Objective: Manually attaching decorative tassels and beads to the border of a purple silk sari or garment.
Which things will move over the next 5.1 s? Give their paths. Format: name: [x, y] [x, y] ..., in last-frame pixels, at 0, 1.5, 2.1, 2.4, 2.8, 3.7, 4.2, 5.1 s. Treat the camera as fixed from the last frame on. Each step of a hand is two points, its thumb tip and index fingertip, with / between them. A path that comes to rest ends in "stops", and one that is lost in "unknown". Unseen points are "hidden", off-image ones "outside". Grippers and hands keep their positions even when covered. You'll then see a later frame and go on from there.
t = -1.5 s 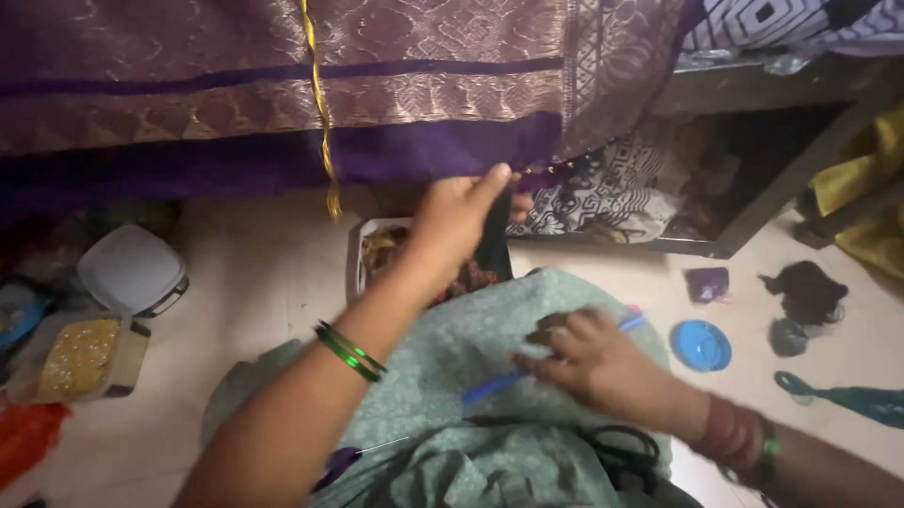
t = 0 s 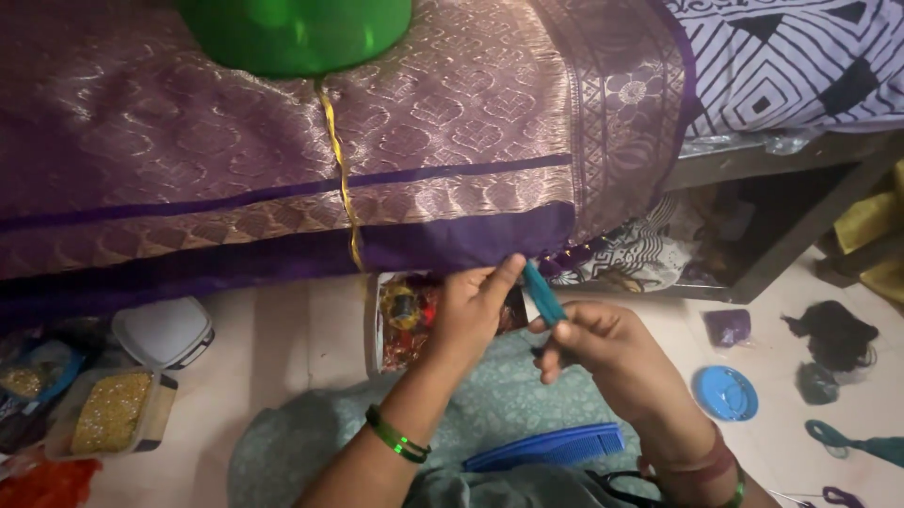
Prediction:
teal tassel thread bundle: [544, 298] [518, 299] [546, 336] [523, 317] hidden hidden [512, 310] [513, 308]
twisted gold thread skein: [342, 172] [342, 172] [342, 172] [342, 172] [371, 210] [409, 182] [352, 186] [352, 186]
left hand: [515, 261]/[526, 286] [513, 271]/[518, 266] [544, 262]/[557, 266] [536, 252]/[539, 260] [543, 259]/[532, 239] [535, 261]/[541, 266] [503, 256]/[508, 256] [519, 263]/[532, 264]
right hand: [562, 327]/[541, 335] [528, 260]/[514, 251] [552, 289]/[542, 299] [503, 282]/[515, 264] [400, 264]/[404, 260] [540, 315]/[538, 309] [878, 288]/[869, 285] [532, 345]/[509, 289]

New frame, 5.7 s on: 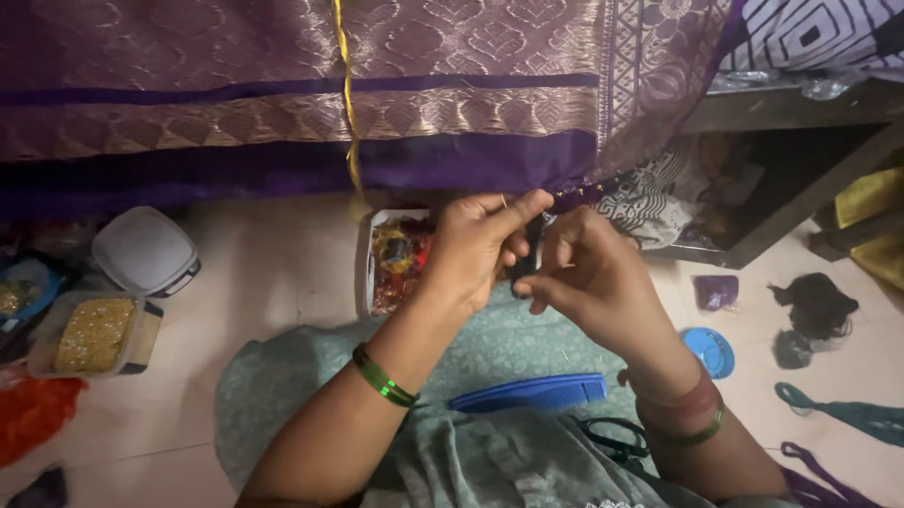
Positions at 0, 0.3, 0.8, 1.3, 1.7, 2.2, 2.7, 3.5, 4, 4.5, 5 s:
teal tassel thread bundle: [525, 262] [503, 261] [519, 274] [549, 250] [542, 271] [540, 247] [539, 256] [542, 250] [503, 268] [538, 247] [510, 227]
thin gold thread strand: [504, 205] [525, 270] [515, 249] hidden hidden hidden hidden hidden hidden hidden hidden
left hand: [535, 198]/[543, 211] [531, 191]/[540, 200] [540, 196]/[544, 211] [531, 214]/[525, 231] [526, 219]/[519, 222] [507, 214]/[512, 212] [503, 202]/[493, 201] [503, 219]/[501, 211] [505, 213]/[510, 212] [507, 215]/[504, 208] [508, 214]/[502, 208]
right hand: [529, 280]/[564, 254] [544, 304]/[570, 275] [528, 289]/[534, 241] [574, 233]/[568, 217] [557, 194]/[546, 182] [507, 204]/[484, 185] [496, 183]/[496, 165] [506, 203]/[485, 186] [521, 211]/[521, 200] [558, 238]/[541, 217] [517, 186]/[503, 163]

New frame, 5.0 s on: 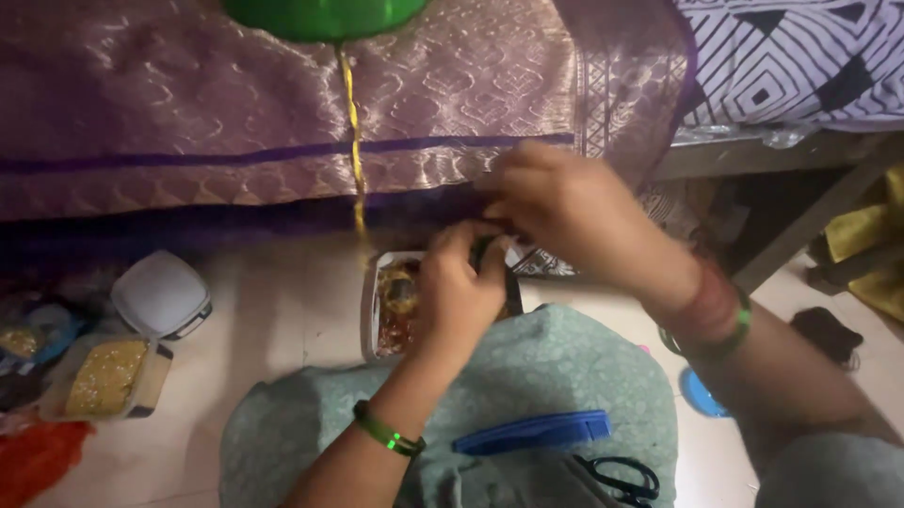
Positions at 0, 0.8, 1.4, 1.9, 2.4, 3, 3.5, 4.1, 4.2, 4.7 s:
teal tassel thread bundle: [492, 261] [524, 279] stops
thin gold thread strand: hidden [511, 235] hidden hidden [497, 237] [528, 257] [519, 241] [531, 237] stops
left hand: [499, 247]/[494, 241] [483, 229]/[483, 237] [513, 251]/[505, 247] [515, 259]/[511, 249] [504, 251]/[498, 255] [524, 263]/[520, 262] [534, 275]/[529, 261] [498, 259]/[520, 219] [505, 244]/[517, 226] [512, 229]/[501, 231]
right hand: [504, 222]/[490, 201] [520, 228]/[520, 238] [514, 233]/[523, 231] [553, 266]/[532, 252] [525, 265]/[504, 246] [540, 248]/[539, 237] [540, 251]/[537, 250] [546, 247]/[548, 237] [553, 242]/[554, 231] [568, 252]/[545, 242]

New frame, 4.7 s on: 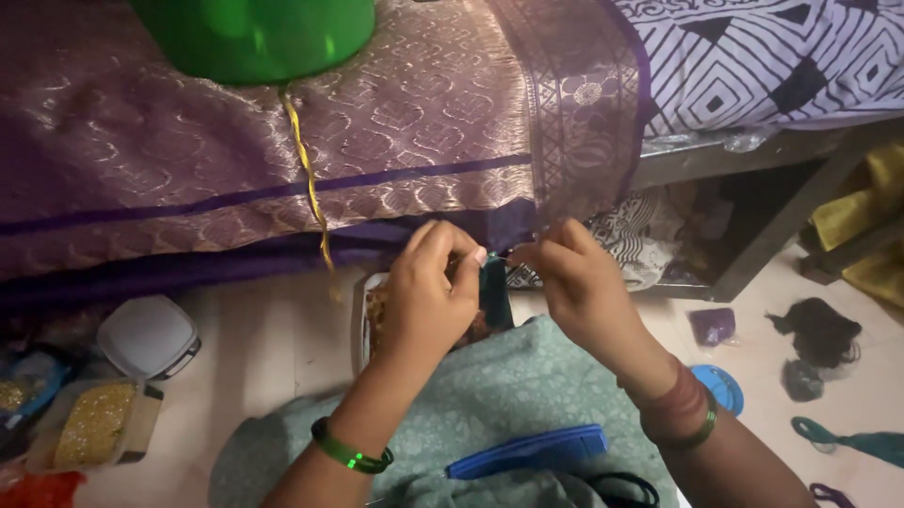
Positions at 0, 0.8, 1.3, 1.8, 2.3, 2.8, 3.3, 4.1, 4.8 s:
teal tassel thread bundle: [493, 294] [493, 294] [493, 294] [493, 294] [482, 275] [482, 299] [478, 304] [465, 286] [486, 311]
black-handled scissors: [610, 490] [610, 490] [610, 490] [610, 490] [610, 490] [596, 487] [599, 436] [606, 327] [608, 258]
thin gold thread strand: [497, 255] [465, 243] [484, 264] [502, 260] [498, 278] [490, 263] hidden hidden hidden
left hand: [482, 250]/[471, 254] [480, 266]/[472, 267] [484, 270]/[475, 263] [477, 260]/[469, 261] [486, 285]/[481, 285] [488, 281]/[483, 279] [473, 248]/[466, 252] [462, 224]/[444, 213] [488, 249]/[495, 244]
right hand: [540, 270]/[515, 262] [496, 268]/[494, 220] [504, 270]/[497, 255] [530, 255]/[533, 255] [511, 304]/[510, 298] [617, 501]/[588, 478] outside [660, 399]/[678, 390] [653, 328]/[669, 299]

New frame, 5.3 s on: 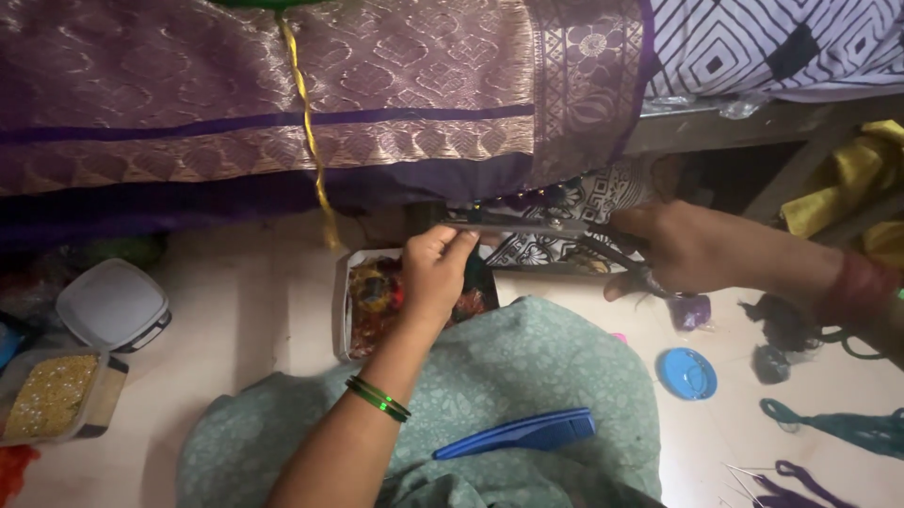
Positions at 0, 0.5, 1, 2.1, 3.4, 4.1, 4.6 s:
teal tassel thread bundle: [473, 271] [458, 285] [431, 407] [541, 299] [574, 289] [494, 303] [514, 310]
black-handled scissors: [572, 230] [582, 265] [590, 459] [581, 413] stops
left hand: [475, 233]/[478, 235] [459, 259]/[471, 259] [431, 423]/[444, 429] [478, 215]/[491, 219] [515, 237]/[514, 250] [516, 230]/[517, 225] [466, 225]/[477, 237]
right hand: [605, 295]/[615, 246] [632, 314]/[627, 287] [620, 455]/[594, 440] [600, 289]/[598, 280] [586, 271]/[590, 249] [512, 299]/[512, 294] [517, 288]/[518, 284]

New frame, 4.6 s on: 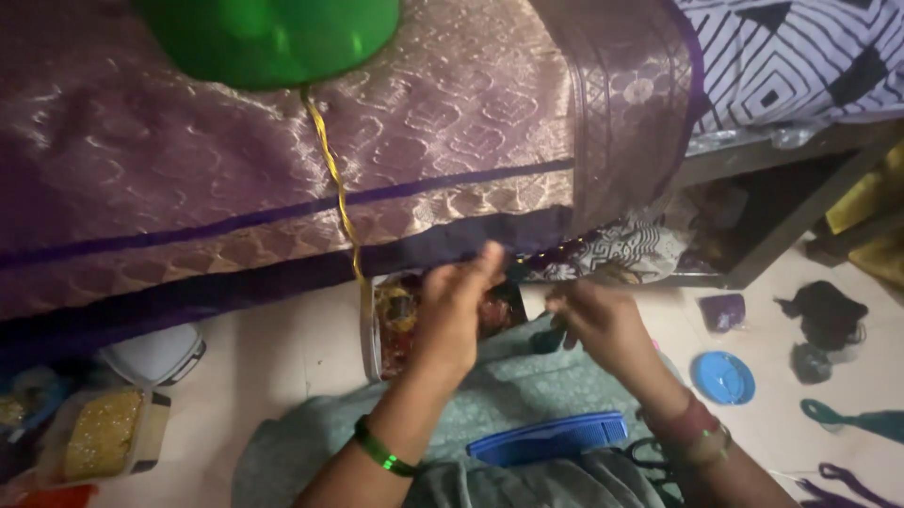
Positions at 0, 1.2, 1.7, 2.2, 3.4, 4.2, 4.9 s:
teal tassel thread bundle: [548, 336] [485, 344] [494, 303] [509, 303] [500, 350] [491, 311] [482, 307]
left hand: [497, 257]/[508, 267] [492, 275]/[500, 302] [493, 251]/[507, 256] [492, 257]/[518, 272] [488, 287]/[491, 273] [492, 251]/[496, 270] [486, 257]/[492, 271]
right hand: [551, 314]/[551, 308] [517, 303]/[512, 299] [519, 282]/[527, 276] [558, 217]/[565, 218] [559, 416]/[548, 418] [501, 268]/[486, 281] [498, 264]/[478, 278]

